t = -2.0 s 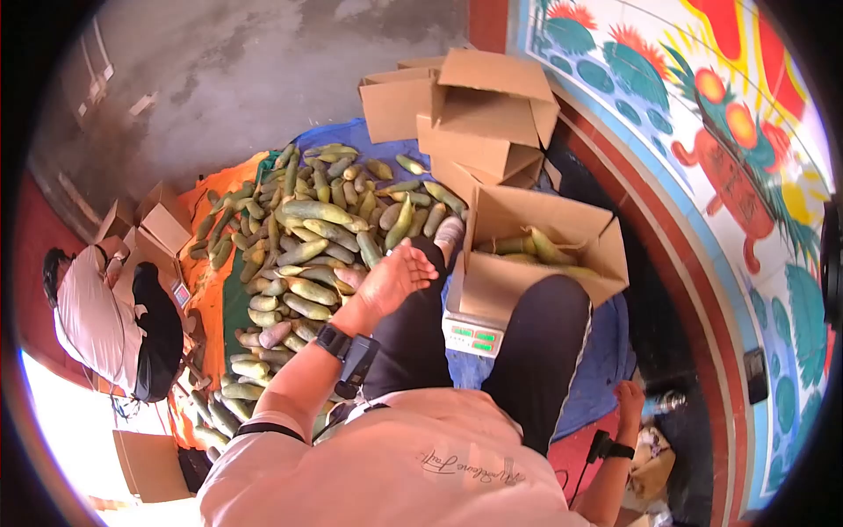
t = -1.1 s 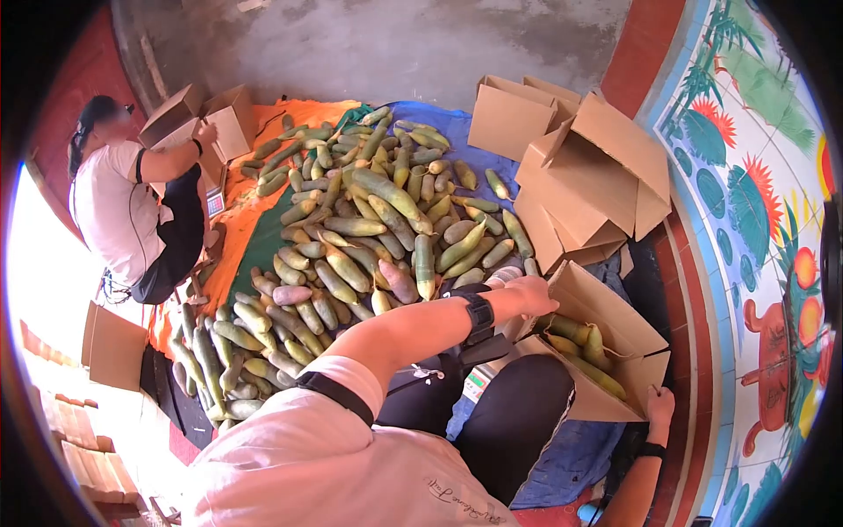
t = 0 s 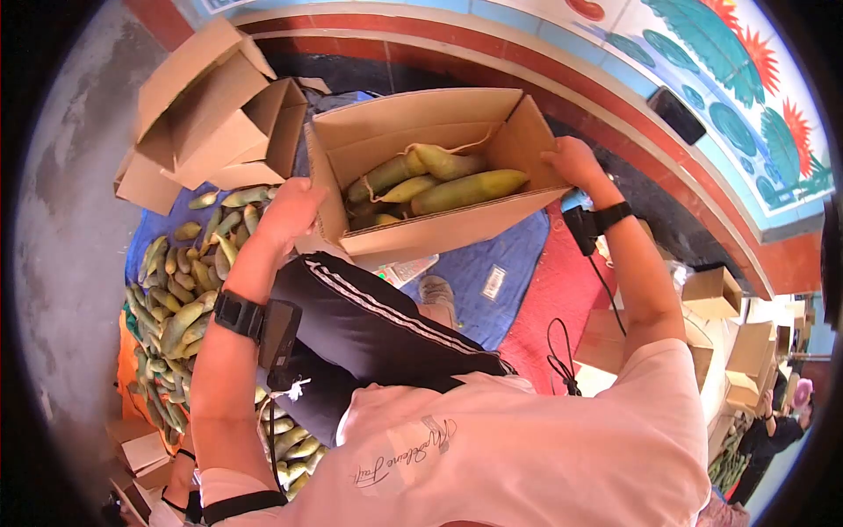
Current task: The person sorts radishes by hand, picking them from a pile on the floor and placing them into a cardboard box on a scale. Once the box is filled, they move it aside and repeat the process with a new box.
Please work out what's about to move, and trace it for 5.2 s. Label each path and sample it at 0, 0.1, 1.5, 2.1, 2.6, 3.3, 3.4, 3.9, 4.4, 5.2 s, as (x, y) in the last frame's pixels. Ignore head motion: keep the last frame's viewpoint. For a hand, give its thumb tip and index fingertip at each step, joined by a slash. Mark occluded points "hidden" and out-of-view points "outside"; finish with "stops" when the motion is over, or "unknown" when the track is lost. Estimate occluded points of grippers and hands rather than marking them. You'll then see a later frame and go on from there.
cardboard box filled with radishes: (435, 178) (486, 188) (520, 293) stops
open cardboard box: (198, 86) (198, 86) (198, 86) (198, 86) (198, 86) (198, 86) (198, 86) (190, 87) (192, 96) (291, 157)
left hand: (326, 190)/(324, 208) (385, 189)/(382, 205) (284, 299)/(275, 304) (279, 303)/(268, 308) (272, 304)/(264, 306) (254, 298)/(245, 295) (254, 299)/(245, 295) (248, 296)/(240, 297) (239, 302)/(231, 302) (242, 309)/(228, 302)
right hand: (543, 156)/(553, 158) (589, 178)/(597, 181) (463, 181)/(466, 178) (486, 251)/(488, 251) (553, 269)/(557, 266) (406, 150)/(407, 148) (342, 123)/(344, 118) (228, 63)/(219, 48) (215, 53)/(210, 52) (272, 71)/(280, 67)

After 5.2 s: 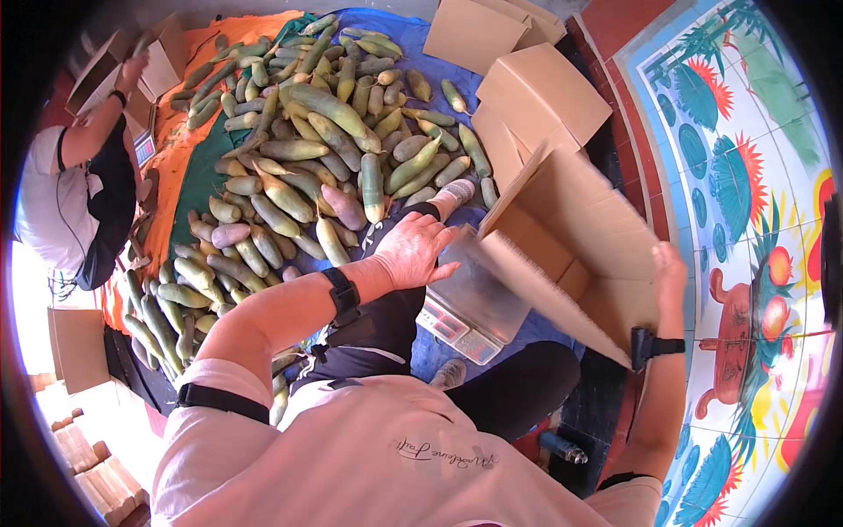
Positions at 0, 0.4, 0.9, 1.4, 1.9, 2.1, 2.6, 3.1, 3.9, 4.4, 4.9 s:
open cardboard box: (573, 250) (525, 282) (531, 286) (526, 285) (524, 286) (530, 282) stops
left hand: (453, 263)/(449, 238) (455, 286)/(452, 254) (464, 288)/(460, 254) (465, 282)/(458, 249) (451, 263)/(443, 239) (396, 235)/(395, 220) (244, 125)/(283, 82) (462, 171)/(467, 167) (482, 163)/(482, 158) (478, 128)/(478, 116) (391, 81)/(399, 61)
right hand: (658, 249)/(659, 252) (604, 269)/(607, 267) (568, 317)/(574, 295) (542, 334)/(547, 326) (541, 338)/(548, 324) (557, 345)/(566, 325) (574, 353)/(587, 335) (565, 358)/(578, 341) (565, 350)/(576, 333) (565, 347)/(575, 331) (561, 343)/(572, 326)

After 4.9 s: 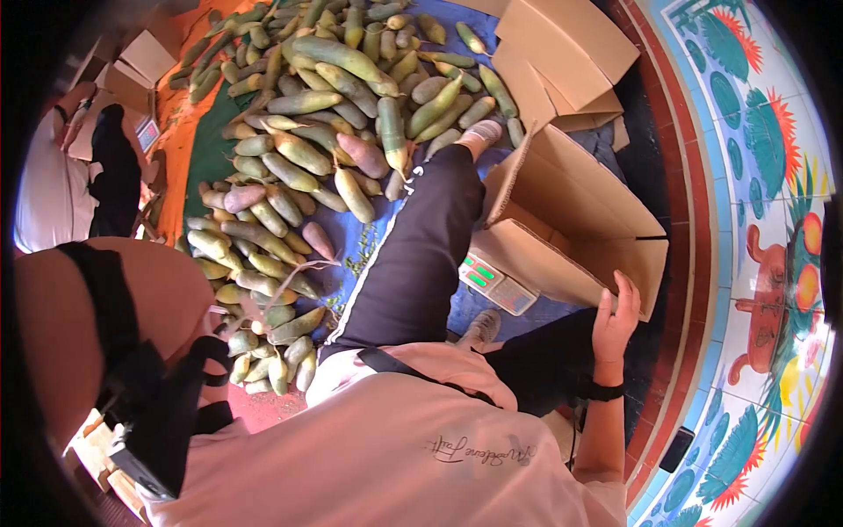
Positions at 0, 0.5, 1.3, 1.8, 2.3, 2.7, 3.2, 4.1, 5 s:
thick green radish: (296, 281) (296, 281) (296, 281) (296, 281) (299, 284) (303, 241) (396, 154) (546, 303) (598, 267)
left hand: outside (223, 20)/outside (269, 267)/(253, 248) (270, 274)/(259, 256) (302, 283)/(285, 281) (291, 241)/(272, 240) (281, 176)/(310, 186) (502, 249)/(509, 258) (500, 258)/(522, 222)
right hand: (608, 292)/(619, 274) (616, 298)/(625, 280) (619, 321)/(643, 309) (619, 319)/(644, 306) (621, 321)/(646, 309) (622, 328)/(645, 315) (632, 337)/(656, 325) (602, 331)/(599, 316) (621, 268)/(630, 265)

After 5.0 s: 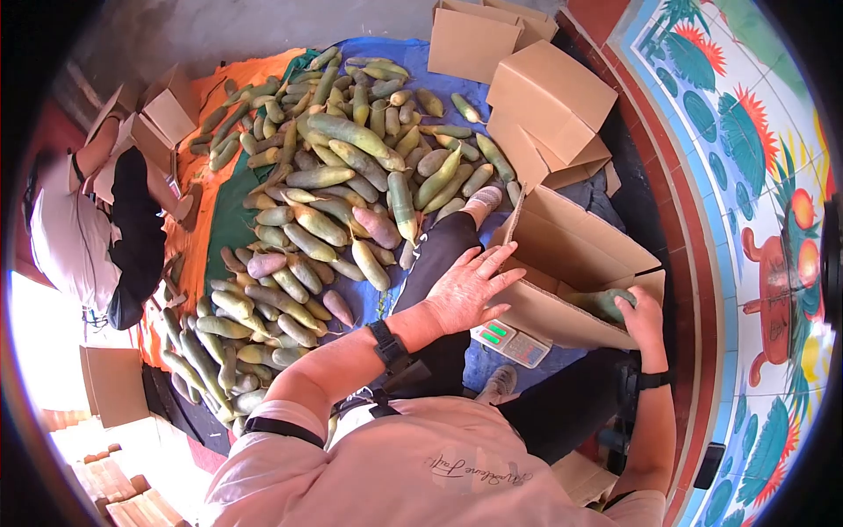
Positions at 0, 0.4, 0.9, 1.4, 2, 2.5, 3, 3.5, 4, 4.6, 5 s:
long green radish: (286, 306) (286, 306) (286, 306) (286, 306) (286, 306) (286, 306) (286, 306) (286, 306) (286, 306) (305, 310) (328, 317)
left hand: (505, 306)/(521, 271) (505, 308)/(523, 270) (505, 311)/(526, 276) (447, 266)/(442, 226) (337, 336)/(330, 332) (339, 332)/(330, 316) (333, 321)/(321, 304) (286, 309)/(272, 291) (256, 299)/(252, 283) (286, 328)/(265, 310) (314, 324)/(296, 328)
right hand: (620, 301)/(629, 296) (590, 304)/(598, 300) (598, 288)/(597, 290) (616, 326)/(619, 315) (623, 352)/(639, 333) (619, 348)/(637, 329) (620, 343)/(639, 321) (619, 342)/(638, 322) (617, 336)/(634, 316) (616, 332)/(632, 312) (621, 336)/(636, 317)

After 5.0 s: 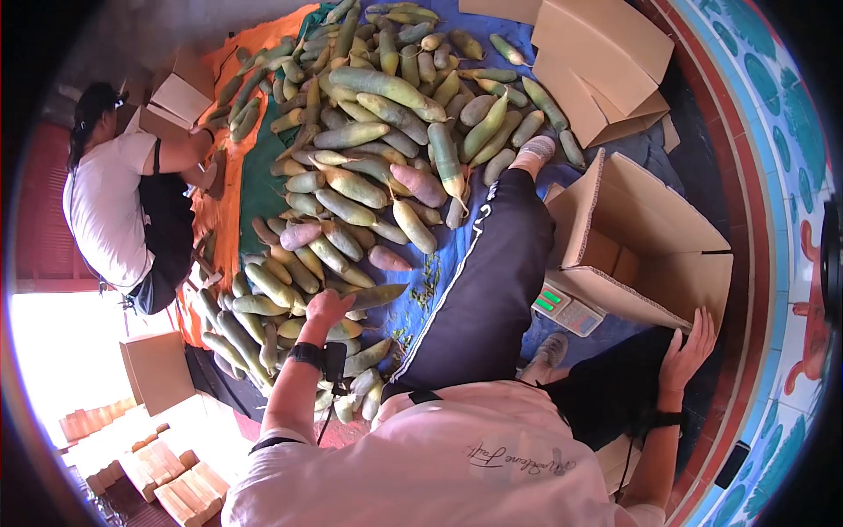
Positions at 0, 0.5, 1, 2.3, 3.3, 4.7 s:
long green radish: (369, 296) (486, 211) (642, 364) (634, 271) hidden hidden
pale yellow-green radish: (414, 227) (414, 227) (414, 227) (414, 227) (414, 227) (407, 262)
left hand: (355, 299)/(336, 303) (369, 228)/(369, 229) (576, 333)/(556, 316) (567, 313)/(593, 264) (398, 233)/(391, 219) (381, 275)/(376, 272)
right hand: (683, 328)/(701, 309) (687, 337)/(706, 320) (657, 372)/(696, 350) (669, 273)/(676, 276) (672, 293)/(665, 290) (673, 295)/(665, 291)

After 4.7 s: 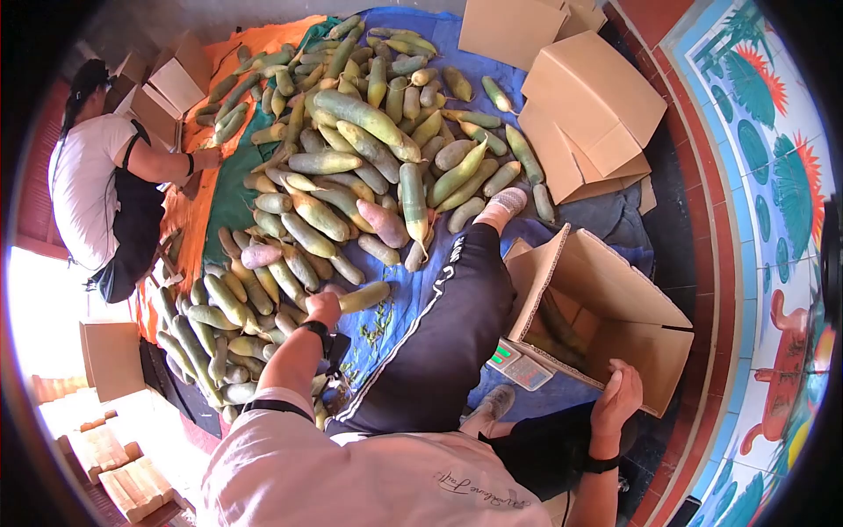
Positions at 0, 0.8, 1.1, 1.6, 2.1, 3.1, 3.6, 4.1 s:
pale yellow-green radish: (362, 298) (371, 310) (349, 266) (376, 272) (552, 398) (591, 344) hidden hidden
left hand: (334, 308)/(330, 304) (355, 313)/(358, 323) (326, 284)/(342, 292) (316, 314)/(341, 321) (492, 456)/(487, 467) (391, 303)/(422, 327) (331, 290)/(344, 303) (314, 334)/(312, 329)
right hand: (621, 371)/(614, 364) (599, 384)/(609, 379) (584, 383)/(603, 391) (584, 388)/(606, 374) (556, 432)/(593, 407) (631, 350)/(634, 340) (616, 361)/(613, 357) (619, 362)/(613, 358)

